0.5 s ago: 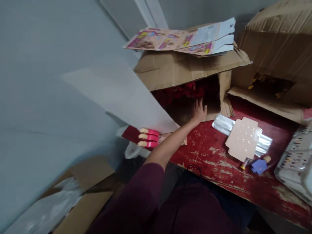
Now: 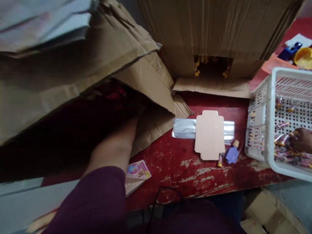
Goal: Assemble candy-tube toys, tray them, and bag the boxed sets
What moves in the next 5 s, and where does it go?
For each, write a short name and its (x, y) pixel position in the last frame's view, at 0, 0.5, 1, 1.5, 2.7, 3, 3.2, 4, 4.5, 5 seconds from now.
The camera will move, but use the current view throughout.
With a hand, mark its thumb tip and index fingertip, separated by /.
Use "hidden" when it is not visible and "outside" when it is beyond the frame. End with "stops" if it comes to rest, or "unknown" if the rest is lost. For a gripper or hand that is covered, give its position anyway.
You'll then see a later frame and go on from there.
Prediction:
pink popsicle-shaped toy: hidden (149, 108) (168, 163) (180, 164) outside outside outside outside (181, 183) (175, 182)
candy tube with yellow cap: (220, 159) (220, 159) (220, 159) (220, 159) (220, 159) (220, 159) (220, 159) (220, 159) (201, 156) (204, 173)
candy tube with yellow cap: hidden hidden hidden hidden outside outside outside outside (191, 182) (189, 179)

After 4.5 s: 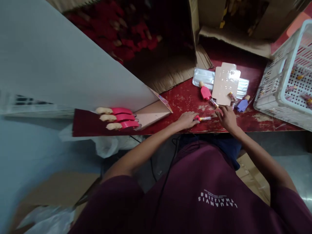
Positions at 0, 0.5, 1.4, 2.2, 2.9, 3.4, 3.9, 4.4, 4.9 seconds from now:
pink popsicle-shaped toy: (205, 92) (207, 96) (217, 133) (215, 134) (199, 105) (193, 106) stops
purple popsicle-shaped toy: (242, 105) (242, 105) (242, 105) (242, 105) (242, 105) (246, 106) (244, 109) (241, 114) (231, 112)
candy tube with yellow cap: (214, 103) (218, 111) (229, 134) (224, 135) (206, 104) stops
candy tube with yellow cap: (232, 97) (232, 97) (232, 97) (232, 97) (236, 97) (254, 113) (257, 128) (249, 128) (238, 124)
left hand: (199, 122)/(199, 116) (205, 100)/(213, 90) (216, 139)/(221, 124) (215, 141)/(217, 130) (204, 108)/(202, 98) (248, 109)/(243, 105) unknown

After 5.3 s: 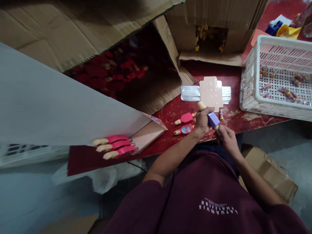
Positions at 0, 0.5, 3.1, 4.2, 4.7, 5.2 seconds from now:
purple popsicle-shaped toy: (213, 120) (201, 116) (186, 108) stops
yellow popsicle-shaped toy: hidden hidden hidden (233, 113) (232, 136) (225, 141)
candy tube with yellow cap: (217, 129) (203, 128) (177, 115) stops
candy tube with yellow cap: (221, 114) (221, 114) (220, 113) (237, 118) (243, 137) (234, 143)
left hand: (214, 108)/(209, 112) (203, 106)/(198, 106) (220, 55)/(217, 54) (220, 123)/(222, 110) (229, 139)/(228, 133) (224, 144)/(224, 142)
right hand: (219, 125)/(214, 130) (210, 126)/(208, 127) (220, 116)/(221, 110) (242, 120)/(240, 115) (243, 141)/(242, 134) (235, 147)/(234, 146)

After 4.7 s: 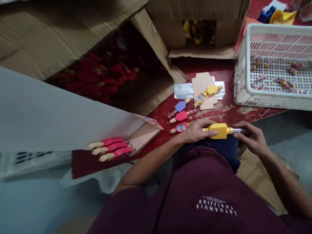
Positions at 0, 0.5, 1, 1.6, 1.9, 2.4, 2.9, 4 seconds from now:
yellow popsicle-shaped toy: (218, 131) (214, 137) (210, 137) (189, 117) stops
yellow popsicle-shaped toy: (201, 98) (201, 98) (201, 98) (201, 98) (203, 95) (205, 117) (209, 133) (212, 143)
candy tube with yellow cap: (235, 131) (227, 137) (222, 139) (198, 114) (201, 114) stops
candy tube with yellow cap: hidden hidden hidden hidden hidden (220, 112) (219, 130) (218, 138)
left hand: (219, 134)/(219, 128) (215, 139)/(217, 137) (210, 139)/(212, 137) (188, 114)/(187, 110) (205, 100)/(201, 90) (212, 120)/(214, 115) (215, 140)/(219, 132) (214, 147)/(218, 136)
right hand: (234, 135)/(233, 128) (227, 141)/(227, 141) (221, 142)/(219, 139) (260, 68)/(263, 77) unknown

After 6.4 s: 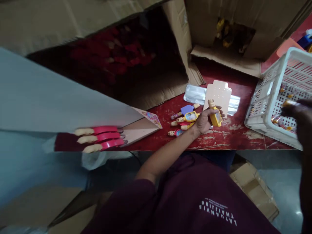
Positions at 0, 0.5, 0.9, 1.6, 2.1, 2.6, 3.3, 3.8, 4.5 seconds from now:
yellow popsicle-shaped toy: (215, 117) (200, 142) (201, 149) (201, 147) (204, 146) (221, 134) (225, 123) (190, 123) (109, 124)
candy tube with yellow cap: (291, 104) (216, 157) (214, 161) (212, 156) (209, 163) (224, 149) hidden hidden hidden
left hand: (218, 111)/(220, 108) (198, 135)/(197, 131) (200, 141)/(200, 137) (203, 141)/(203, 135) (207, 143)/(209, 138) (208, 137)/(205, 129) (179, 132)/(177, 126) (143, 146)/(141, 145) (135, 132)/(114, 135)
right hand: (290, 105)/(298, 101) (211, 157)/(215, 152) (209, 161)/(212, 159) (213, 152)/(205, 158) (212, 154)/(204, 161) (224, 147)/(221, 151) (222, 126)/(228, 118) unknown

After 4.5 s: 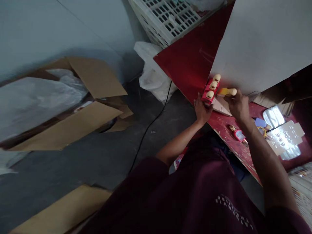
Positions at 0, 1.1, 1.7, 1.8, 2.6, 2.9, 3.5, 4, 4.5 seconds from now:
yellow popsicle-shaped toy: (253, 141) (253, 141) (253, 141) (253, 141) (252, 140) (255, 137) (241, 127) (235, 128) (238, 118)
yellow popsicle-shaped toy: (262, 132) (266, 127) (236, 110) stops
yellow popsicle-shaped toy: (225, 92) (235, 104) stops
candy tube with yellow cap: (260, 151) (260, 151) (260, 151) (260, 151) hidden hidden (231, 122) (228, 121) (228, 118)
left hand: (214, 105)/(202, 94) (220, 120)/(209, 108) (233, 101)/(227, 91) (232, 101)/(227, 92) (234, 110)/(225, 89) (235, 110)/(225, 89) (234, 113)/(231, 94) stops
right hand: (224, 97)/(226, 91) (263, 128)/(275, 122) (228, 113)/(235, 106) (226, 112)/(233, 105) (251, 144)/(251, 139) (254, 142)/(256, 135) (242, 130)/(242, 125) (239, 131)/(234, 124) (239, 122)/(237, 116)

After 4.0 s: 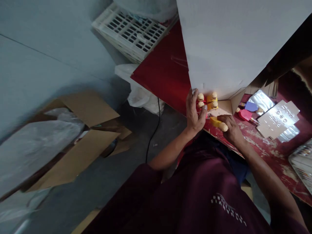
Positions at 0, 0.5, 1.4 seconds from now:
yellow popsicle-shaped toy: (216, 122) (219, 112) (213, 113)
right hand: (222, 124)/(215, 119) (221, 115)/(219, 110) (208, 114)/(216, 101)

